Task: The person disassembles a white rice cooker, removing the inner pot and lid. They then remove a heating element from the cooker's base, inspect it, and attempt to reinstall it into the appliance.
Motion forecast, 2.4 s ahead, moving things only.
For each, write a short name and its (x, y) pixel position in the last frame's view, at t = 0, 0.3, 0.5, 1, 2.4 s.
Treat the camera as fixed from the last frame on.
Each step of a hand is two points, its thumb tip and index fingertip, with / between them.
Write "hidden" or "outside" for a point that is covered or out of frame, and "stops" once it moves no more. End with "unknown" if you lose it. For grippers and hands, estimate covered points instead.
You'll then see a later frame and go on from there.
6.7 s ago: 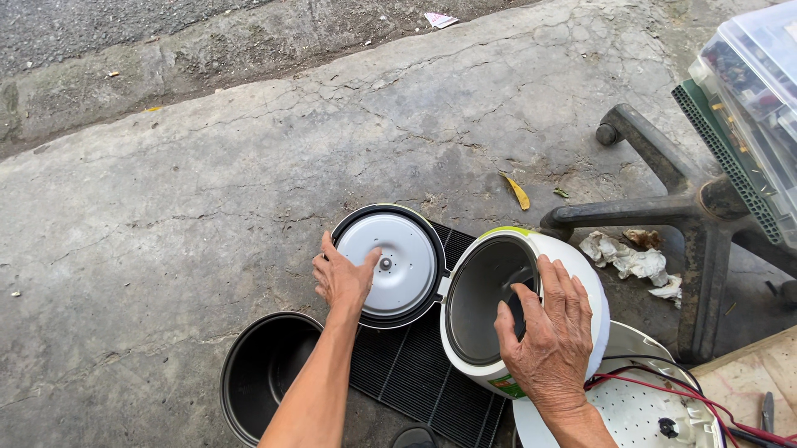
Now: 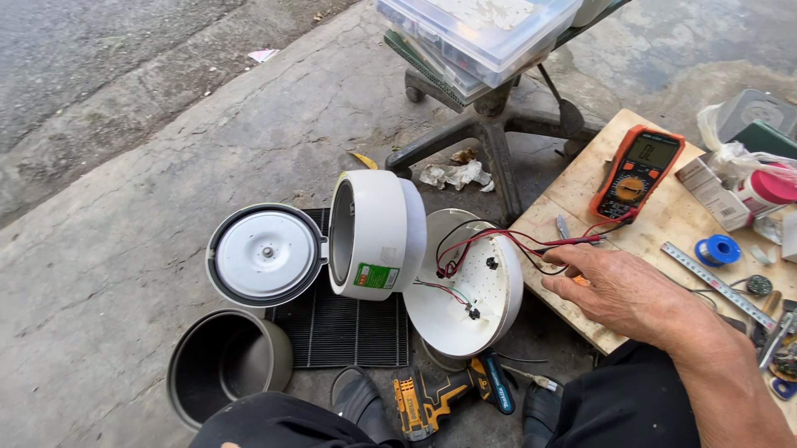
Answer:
right hand: (548, 282)/(546, 264) (540, 312)/(531, 269) (542, 344)/(535, 302) (518, 337)/(514, 301) (527, 338)/(521, 306)

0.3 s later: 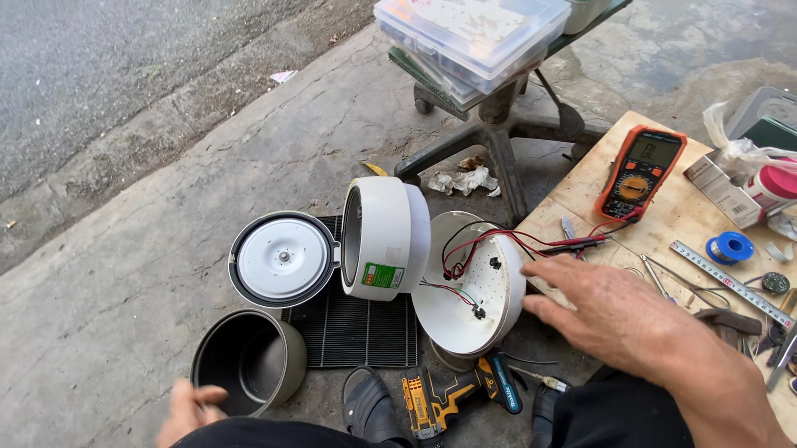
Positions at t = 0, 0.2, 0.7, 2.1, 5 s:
left hand: (188, 388)/(226, 399) (79, 288)/(170, 321) (231, 194)/(233, 159) (340, 236)/(346, 242) (365, 248)/(363, 248)
right hand: (528, 304)/(522, 265) (529, 334)/(524, 295) (512, 332)/(510, 298) (518, 330)/(514, 301) unknown

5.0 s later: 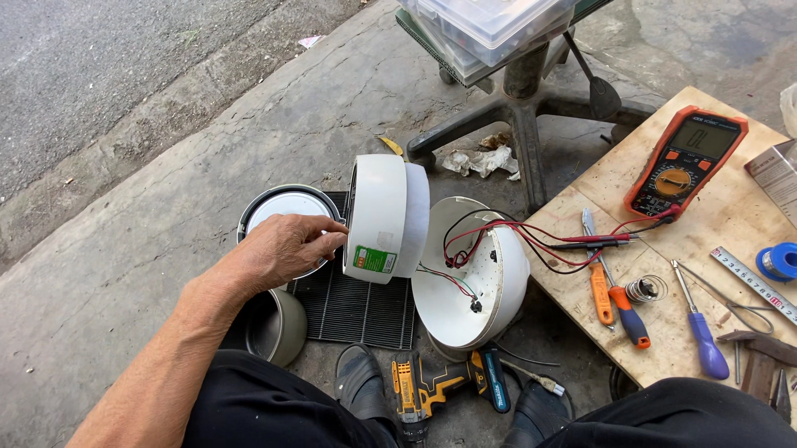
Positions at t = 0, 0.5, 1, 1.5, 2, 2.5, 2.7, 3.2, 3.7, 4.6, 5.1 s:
white cooker base shell with wires: (470, 274) (470, 274) (470, 274) (470, 274) (469, 272) (467, 268) (467, 269) (467, 268) (460, 258) (462, 259) (470, 270)
left hand: (344, 238)/(348, 236) (346, 245)/(349, 245) (444, 264)/(436, 270) (471, 314)/(471, 302) (476, 300)/(462, 296) (468, 285)/(472, 287) (466, 289)/(471, 284) (466, 281)/(470, 281) (463, 286)/(457, 289) (463, 297)/(462, 293) (431, 278)/(429, 276)

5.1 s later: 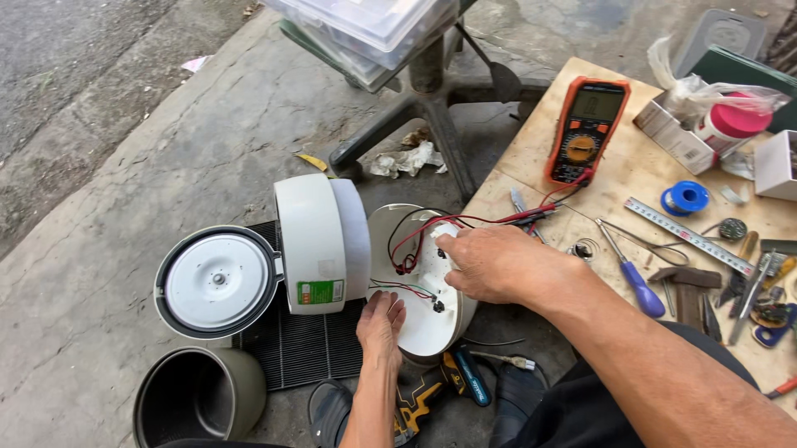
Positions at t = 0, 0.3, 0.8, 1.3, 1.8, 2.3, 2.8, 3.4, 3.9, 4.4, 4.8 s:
white rice cooker body with hinged lid: (321, 244) (321, 244) (321, 244) (321, 244) (328, 251) (333, 267) (341, 270) (348, 256) (349, 249) (348, 252) (356, 254)
white cooker base shell with wires: (422, 281) (421, 282) (421, 283) (422, 288) (428, 297) stops
left hand: (386, 294)/(383, 291) (389, 292)/(384, 287) (386, 297)/(386, 293) (291, 339)/(313, 339) (299, 302)/(311, 297) (299, 320)/(311, 324) (319, 324)/(318, 334) (338, 309)/(323, 331) (344, 305)/(321, 322) (250, 241)/(236, 226) (316, 274)/(271, 231)
right hand: (454, 276)/(455, 255) (452, 278)/(453, 257) (446, 276)/(450, 257) (377, 254)/(413, 256) (308, 250)/(318, 207) (304, 276)/(324, 233) (292, 275)/(338, 234) (302, 232)/(338, 195) (306, 215)/(338, 188) (313, 213)/(351, 184) (313, 201)/(356, 180)

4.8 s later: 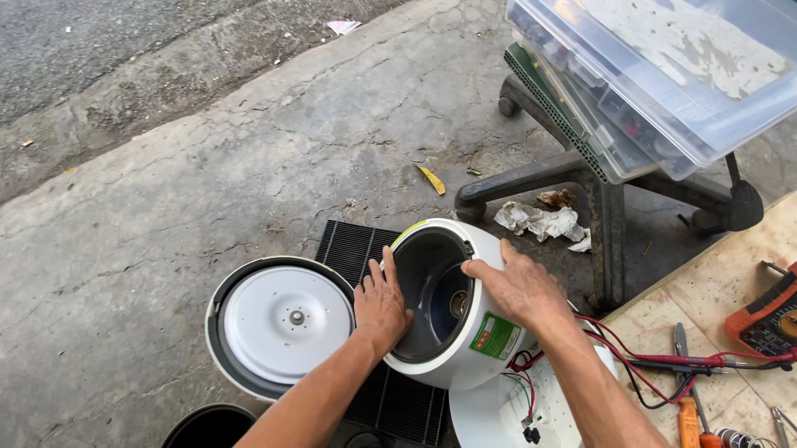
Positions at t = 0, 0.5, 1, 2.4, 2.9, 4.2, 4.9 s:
dark round heating plate: (453, 304) (453, 304) (453, 304) (471, 306) stops
left hand: (412, 313)/(383, 248) (417, 301)/(380, 239) (419, 281)/(389, 219) (458, 330)/(473, 316) (460, 329)/(469, 317) (443, 344)/(455, 305) (422, 338)/(435, 333)
right hand: (466, 259)/(507, 242) (464, 255)/(506, 238) (460, 261)/(503, 241) (462, 267)/(493, 241) (463, 269)/(495, 241) (460, 269)/(491, 241) (464, 278)/(495, 246)

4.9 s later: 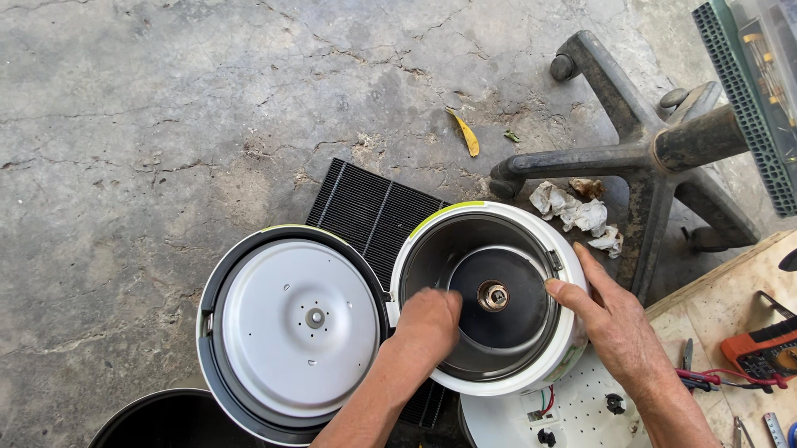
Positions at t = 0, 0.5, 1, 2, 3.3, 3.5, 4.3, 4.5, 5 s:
left hand: (438, 319)/(450, 313) (462, 346)/(477, 319) (461, 346)/(474, 321) (514, 330)/(533, 299) (483, 262)/(477, 248) (486, 267)/(477, 251) (472, 328)/(494, 301) (475, 328)/(494, 303) (481, 337)/(488, 294)

